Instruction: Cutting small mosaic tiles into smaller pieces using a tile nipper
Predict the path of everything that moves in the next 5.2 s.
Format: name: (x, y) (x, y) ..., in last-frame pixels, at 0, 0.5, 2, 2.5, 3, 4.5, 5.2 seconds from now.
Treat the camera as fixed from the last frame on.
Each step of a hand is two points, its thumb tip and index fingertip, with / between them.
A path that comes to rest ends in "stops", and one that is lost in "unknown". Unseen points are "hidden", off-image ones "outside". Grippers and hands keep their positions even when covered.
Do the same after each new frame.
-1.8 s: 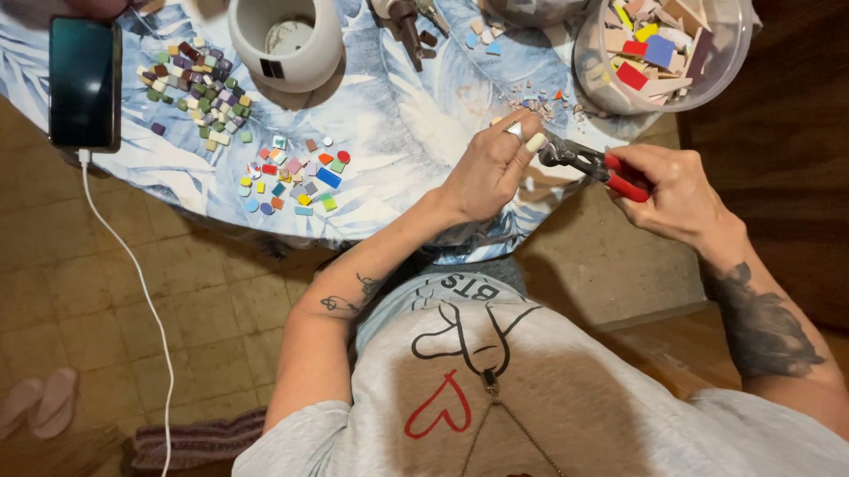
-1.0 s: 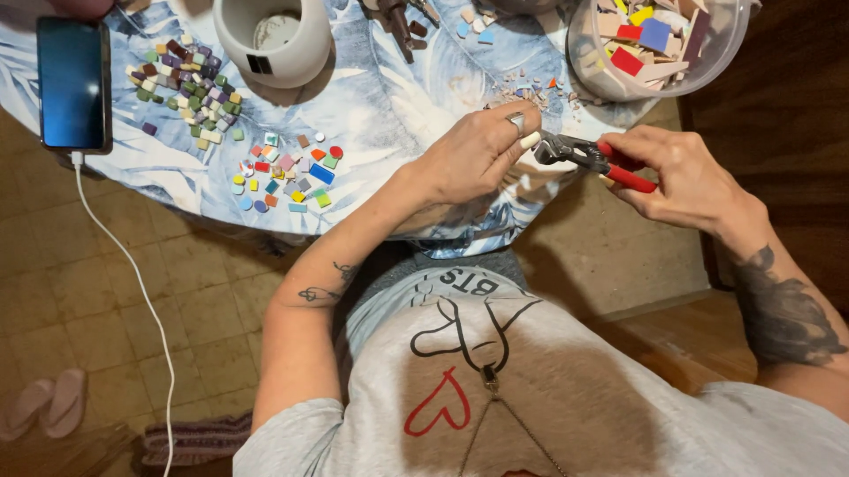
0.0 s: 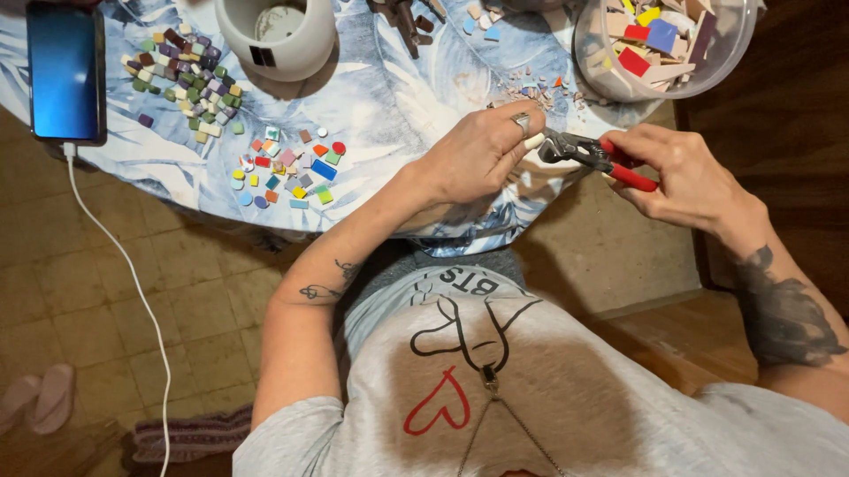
red-handled tile nipper: (594, 156) (596, 154) (609, 97) (562, 113) (577, 111) (558, 151) (556, 155)
small lilac tile piece: hidden hidden (524, 109) hidden hidden hidden (502, 119)
left hand: (520, 147)/(507, 152) (522, 144)/(520, 146) (493, 113)/(531, 109) (523, 116)/(532, 133) (508, 104)/(504, 133) (494, 113)/(478, 143) (491, 115)/(472, 147)
right hand: (616, 181)/(603, 143) (628, 176)/(619, 163) (522, 130)/(560, 101) (529, 124)/(553, 99) (548, 135)/(557, 112) (574, 175)/(567, 141) (576, 177)/(565, 146)

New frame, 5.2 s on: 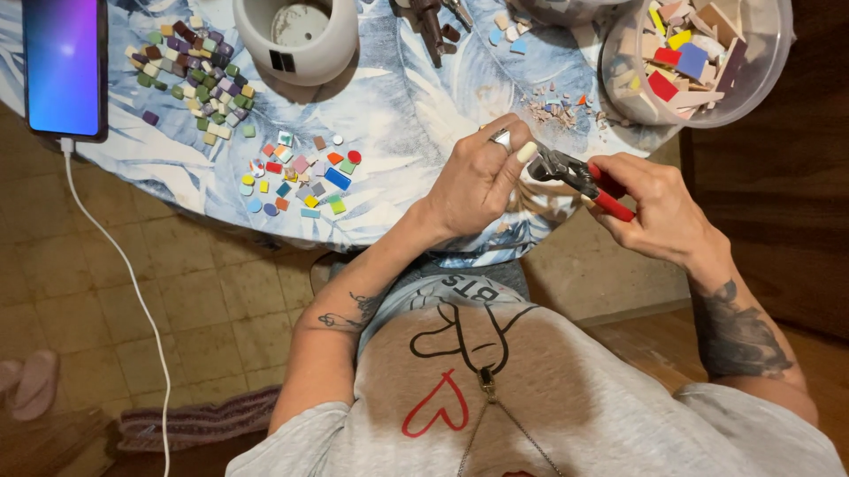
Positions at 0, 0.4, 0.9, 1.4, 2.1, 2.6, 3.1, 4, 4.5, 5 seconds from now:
red-handled tile nipper: (580, 179) (583, 181) (597, 167) (562, 190) (569, 191) (572, 186) (579, 190) (578, 196) (575, 193) (591, 177)
left hand: (528, 147)/(503, 175) (533, 148)/(515, 175) (522, 159)/(497, 191) (503, 178)/(494, 186) (505, 183)/(501, 183) (522, 168)/(509, 188) (530, 170)/(513, 188) (526, 176)/(513, 194) (526, 174)/(515, 196) (515, 170)/(519, 187)
right hand: (599, 203)/(590, 171) (607, 205)/(596, 181) (599, 197)/(601, 167) (582, 214)/(572, 181) (591, 211)/(581, 185) (594, 209)/(584, 182) (604, 207)/(598, 195) (601, 212)/(596, 202) (595, 216)/(587, 182) (583, 205)/(586, 175)

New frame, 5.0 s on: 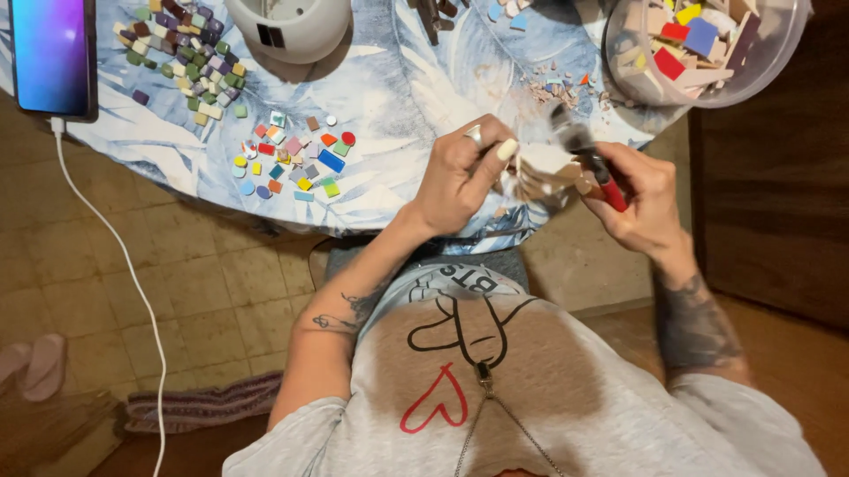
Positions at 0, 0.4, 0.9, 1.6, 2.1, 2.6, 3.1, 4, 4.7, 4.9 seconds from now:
red-handled tile nipper: (590, 159) (617, 112) (602, 107) (594, 108) (573, 101) (571, 104) (574, 155) (566, 167) (566, 176) (569, 176)
small lilac tile piece: hidden (479, 123) (473, 115) (505, 132) (523, 144) hidden hidden hidden hidden hidden
left hand: (508, 149)/(513, 167) (465, 121)/(465, 98) (476, 127)/(470, 101) (517, 133)/(500, 120) (530, 145)/(523, 132) (521, 143)/(516, 147) (505, 115)/(484, 146) (510, 130)/(503, 159) (508, 141)/(490, 185) (510, 142)/(487, 180)
right hand: (582, 188)/(585, 157) (567, 153)/(571, 131) (554, 150)/(563, 125) (540, 142)/(545, 124) (531, 143)/(544, 129) (531, 142)/(541, 120) (590, 180)/(590, 150) (580, 195)/(573, 159) (582, 204)/(572, 172) (585, 200)/(578, 181)

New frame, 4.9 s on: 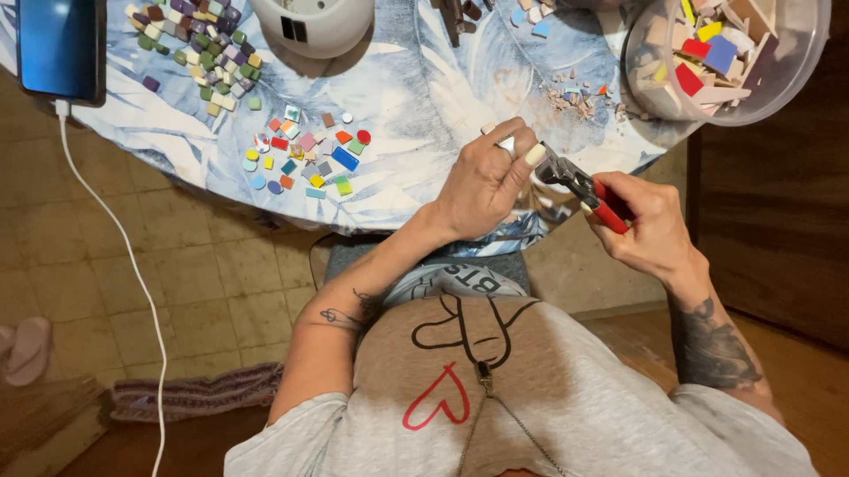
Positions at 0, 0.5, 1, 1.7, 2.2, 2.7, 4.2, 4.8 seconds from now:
left hand: (535, 153)/(506, 189) (540, 155)/(517, 169) (540, 165)/(517, 176) (541, 167)/(510, 179) (535, 166)/(510, 177) (532, 167)/(512, 180) (529, 178)/(505, 190) (522, 185)/(510, 191)
right hand: (597, 211)/(591, 192) (606, 212)/(597, 178) (615, 218)/(600, 176) (609, 217)/(595, 182) (608, 218)/(595, 182) (613, 216)/(605, 205) (604, 218)/(592, 180) (608, 224)/(588, 183)

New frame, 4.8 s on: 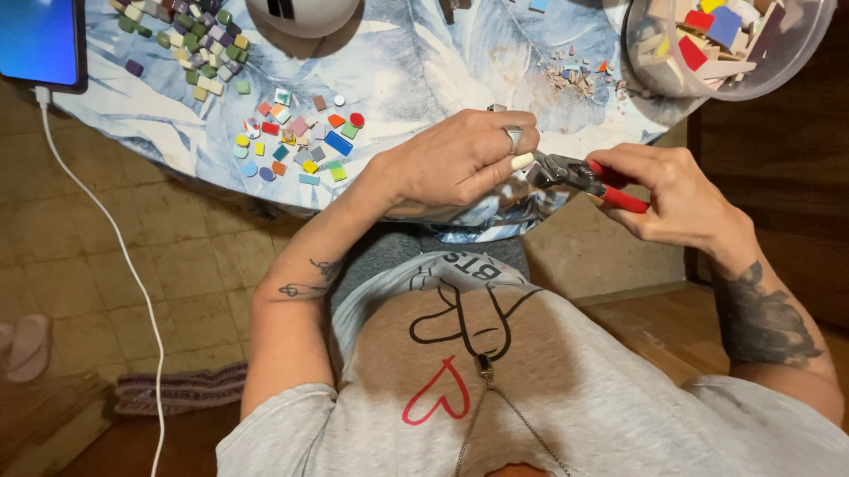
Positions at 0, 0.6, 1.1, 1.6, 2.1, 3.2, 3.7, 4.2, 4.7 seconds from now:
red-handled tile nipper: (585, 178) (586, 180) (585, 182) (596, 163) (643, 189) (757, 209) (603, 101) (539, 129) (556, 101)
left hand: (523, 163)/(511, 169) (526, 167)/(515, 170) (523, 169)/(513, 175) (512, 171)/(511, 176) (339, 123)/(314, 124) (587, 96)/(555, 30) (459, 60)/outside (372, 40)/outside (406, 123)/(421, 99)
right hand: (610, 204)/(590, 163) (612, 205)/(590, 159) (609, 204)/(587, 164) (612, 192)/(602, 150) (601, 229)/(596, 189) (705, 236)/(678, 211) (568, 112)/(556, 100) (508, 136)/(516, 120) (519, 101)/(519, 106)

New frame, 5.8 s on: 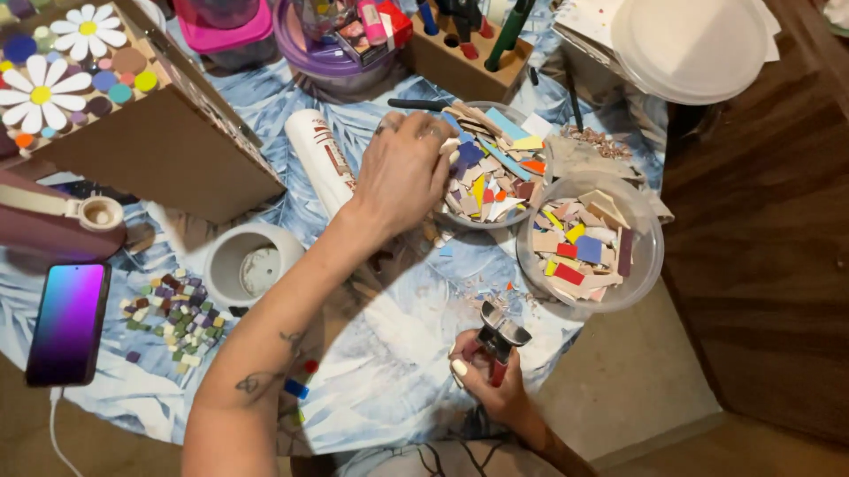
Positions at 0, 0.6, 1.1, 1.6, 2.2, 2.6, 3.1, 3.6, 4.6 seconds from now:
red-handled tile nipper: (495, 344) (497, 341) (495, 338) (493, 338) (497, 334) (498, 335) (503, 332) stops
left hand: (450, 151)/(450, 136) (456, 164)/(449, 144) (490, 153)/(461, 147) (483, 144)/(492, 144) (475, 139)/(480, 144) (482, 122)/(481, 120) (478, 134)/(482, 127) (491, 138)/(495, 127) (495, 123)/(479, 125)

